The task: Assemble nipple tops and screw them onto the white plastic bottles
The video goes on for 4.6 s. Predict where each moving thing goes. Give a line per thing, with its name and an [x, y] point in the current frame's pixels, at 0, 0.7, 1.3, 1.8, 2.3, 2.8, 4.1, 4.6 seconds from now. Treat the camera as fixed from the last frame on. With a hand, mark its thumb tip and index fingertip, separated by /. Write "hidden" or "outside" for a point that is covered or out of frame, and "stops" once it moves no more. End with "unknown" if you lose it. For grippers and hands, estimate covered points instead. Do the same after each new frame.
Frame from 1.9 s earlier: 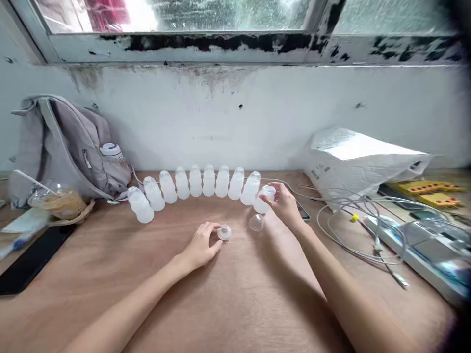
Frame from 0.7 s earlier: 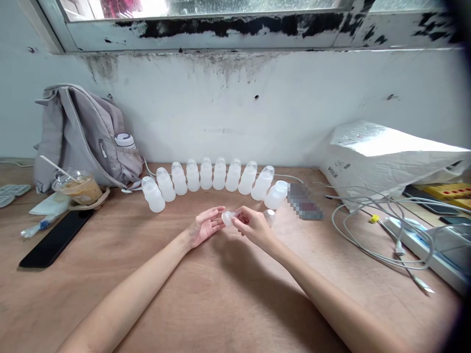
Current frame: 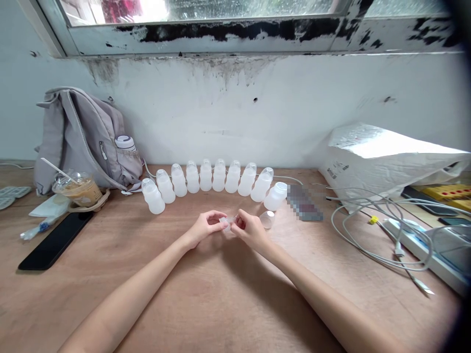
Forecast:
white plastic baby bottle: [262, 185] [262, 185] [262, 185] [262, 185] [262, 185] [255, 195] [221, 242] [215, 253]
white screw ring: [223, 224] [195, 220] [184, 219] [182, 218] [180, 218] stops
clear silicone nipple: [230, 225] [225, 223] [225, 222] [221, 220] stops
clear plastic bottle cap: [267, 174] [267, 174] [267, 174] [267, 174] [267, 174] [266, 181] [238, 224] [238, 224]
white screw ring: [265, 178] [265, 178] [265, 178] [265, 178] [265, 178] [261, 187] [229, 230] [228, 231]
left hand: [228, 224]/[228, 217] [195, 223]/[197, 218] [181, 221]/[185, 216] [186, 220]/[186, 211] [190, 213]/[191, 202] [214, 213]/[214, 195] [243, 238]/[234, 238] [246, 238]/[235, 243]
right hand: [233, 223]/[241, 227] [231, 224]/[229, 223] [230, 222]/[230, 223] [228, 220]/[227, 221] [264, 182]/[273, 166] [261, 181]/[268, 173] [239, 205]/[244, 222] [236, 202]/[247, 218]

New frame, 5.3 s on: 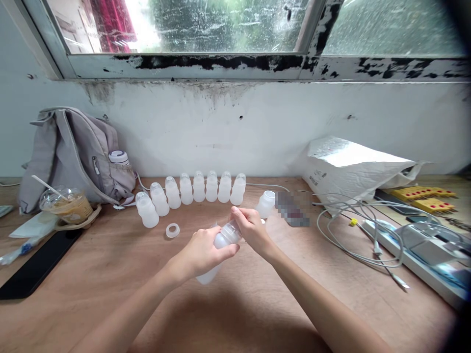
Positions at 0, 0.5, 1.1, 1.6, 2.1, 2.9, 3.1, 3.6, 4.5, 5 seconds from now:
white plastic baby bottle: [211, 263] [207, 264] [197, 239] [199, 234] [198, 233] [215, 238] [219, 239] [220, 266] [218, 261] [215, 250]
clear plastic bottle cap: [231, 231] [246, 214] [244, 225] [248, 231] stops
white screw ring: [223, 239] [221, 244] [208, 218] [207, 213] [208, 214] [225, 224] [228, 226] [236, 228] [234, 225] [236, 209]
clear silicone nipple: [230, 233] [228, 239] [214, 210] [211, 206] [212, 207] [230, 219] [232, 222] [240, 223] [238, 216] [242, 204]
left hand: [238, 246]/[229, 250] [230, 253]/[219, 251] [218, 224]/[206, 226] [215, 228]/[205, 215] [215, 229]/[206, 216] [225, 242]/[217, 228] [227, 248]/[224, 232] [239, 266]/[241, 257] [235, 259]/[240, 251] [233, 240]/[235, 240]
right hand: [233, 207]/[235, 226] [250, 194]/[247, 213] [241, 220]/[242, 219] [242, 223]/[249, 226] [269, 234]/[262, 225] [216, 218]/[226, 227] [218, 219]/[233, 228] [223, 223]/[234, 232] [241, 205]/[242, 214] [248, 195]/[244, 200]

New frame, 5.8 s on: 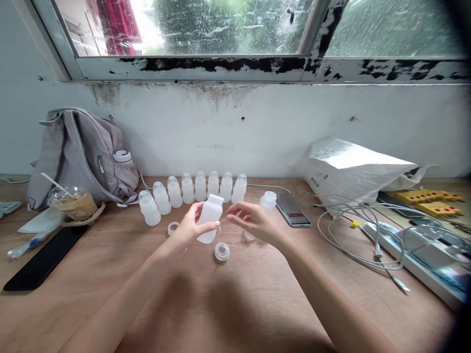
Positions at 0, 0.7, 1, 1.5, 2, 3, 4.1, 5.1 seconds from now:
white plastic baby bottle: [210, 219] [252, 194] stops
white screw ring: [222, 252] [223, 251] [223, 251] [223, 252] [223, 251] [217, 236] [211, 225] [200, 230]
clear silicone nipple: [222, 249] [223, 248] [223, 250] [223, 250] [223, 250] [219, 235] [216, 224] [225, 224]
left hand: [220, 221]/[212, 206] [231, 260]/[228, 244] [227, 258]/[226, 248] [227, 253]/[223, 249] [229, 262]/[224, 246] [219, 245]/[220, 232] [213, 232]/[215, 219] [199, 236]/[202, 227]
right hand: [228, 218]/[226, 218] [260, 188]/[258, 191] [255, 188]/[255, 190] [255, 192]/[254, 194] [254, 192]/[256, 189] [256, 193]/[255, 193] [218, 224]/[217, 223] [229, 226]/[221, 223]

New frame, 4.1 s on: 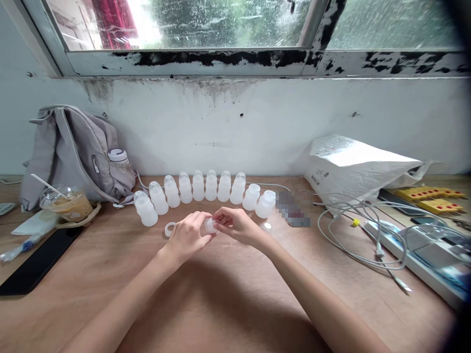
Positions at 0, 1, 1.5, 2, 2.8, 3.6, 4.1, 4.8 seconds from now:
white plastic baby bottle: [238, 189] [238, 189] [238, 189] [238, 189] [238, 189] [238, 189] [238, 189] [211, 226]
white screw ring: [208, 227] [197, 230] [189, 230] [186, 230] stops
clear silicone nipple: [213, 225] [223, 225] stops
clear plastic bottle cap: [241, 176] [241, 176] [241, 176] [241, 176] [241, 176] [241, 176] [241, 176] [230, 214]
white ring with clear nipple: [240, 181] [240, 181] [240, 181] [240, 181] [240, 181] [240, 181] [240, 181] [225, 217]
left hand: [211, 233]/[212, 220] [196, 237]/[199, 228] [188, 236]/[188, 227] [181, 236]/[186, 225] [186, 236]/[189, 226] [184, 236]/[186, 223] [185, 232]/[187, 219] [225, 235]/[218, 209]
right hand: [215, 225]/[214, 223] [227, 226]/[219, 223] [228, 229]/[223, 229] [227, 229]/[221, 228] [223, 228]/[217, 224] [223, 226]/[218, 222] [244, 184]/[243, 171] [229, 215]/[229, 205]

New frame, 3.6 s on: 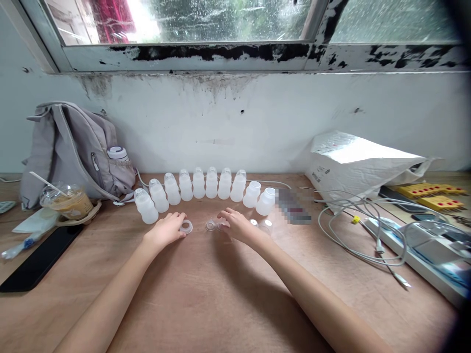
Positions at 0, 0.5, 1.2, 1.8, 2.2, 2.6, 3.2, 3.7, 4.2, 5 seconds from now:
white plastic baby bottle: [238, 186] [238, 186] [212, 224] [215, 248] [215, 249] [215, 248] [214, 246] [192, 227] [195, 230] [208, 233]
clear plastic bottle cap: [241, 174] [241, 174] [231, 210] [233, 237] [234, 239] [234, 238] [237, 233] [240, 218] [240, 227] hidden
white ring with clear nipple: [241, 178] [241, 178] [226, 214] [226, 242] [227, 242] [227, 241] [226, 239] [206, 219] [209, 223] [221, 225]
left hand: [184, 233]/[187, 220] [186, 229]/[187, 216] [226, 232]/[219, 206] [235, 255]/[226, 246] [233, 259]/[225, 247] [231, 255]/[222, 247] [229, 253]/[222, 242] [209, 230]/[200, 224] [211, 233]/[199, 228] [220, 238]/[214, 219]
right hand: [223, 223]/[218, 219] [244, 181]/[243, 168] [230, 212]/[230, 202] [231, 223]/[248, 234] [233, 224]/[250, 236] [235, 225]/[247, 237] [245, 216]/[248, 231] [239, 211]/[240, 214] [236, 225]/[239, 222] [218, 229]/[219, 222]

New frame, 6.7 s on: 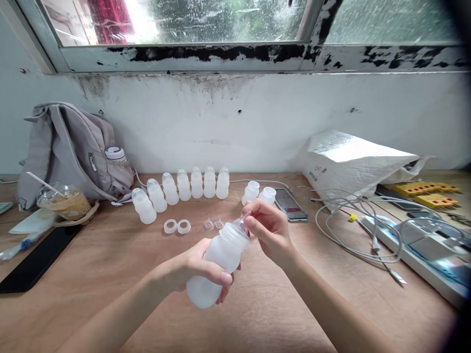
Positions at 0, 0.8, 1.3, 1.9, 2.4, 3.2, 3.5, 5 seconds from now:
white plastic baby bottle: [214, 270] [219, 270] [219, 269] [220, 265] [220, 263] [204, 216] [205, 218] [239, 195]
white ring with clear nipple: [236, 233] [240, 231] [242, 229] [243, 225] [235, 220] [230, 250] stops
left hand: [229, 284]/[235, 270] [240, 287]/[240, 273] [239, 285]/[239, 271] [242, 283]/[238, 268] [244, 272]/[239, 255] [201, 204]/[212, 211] [204, 206]/[214, 211] [227, 253]/[230, 247]
right hand: [246, 218]/[247, 223] [251, 213]/[249, 215] [250, 212]/[248, 213] [256, 207]/[251, 209] [237, 212]/[238, 215] [237, 243]/[234, 249] [226, 227]/[227, 229] [249, 195]/[247, 196]

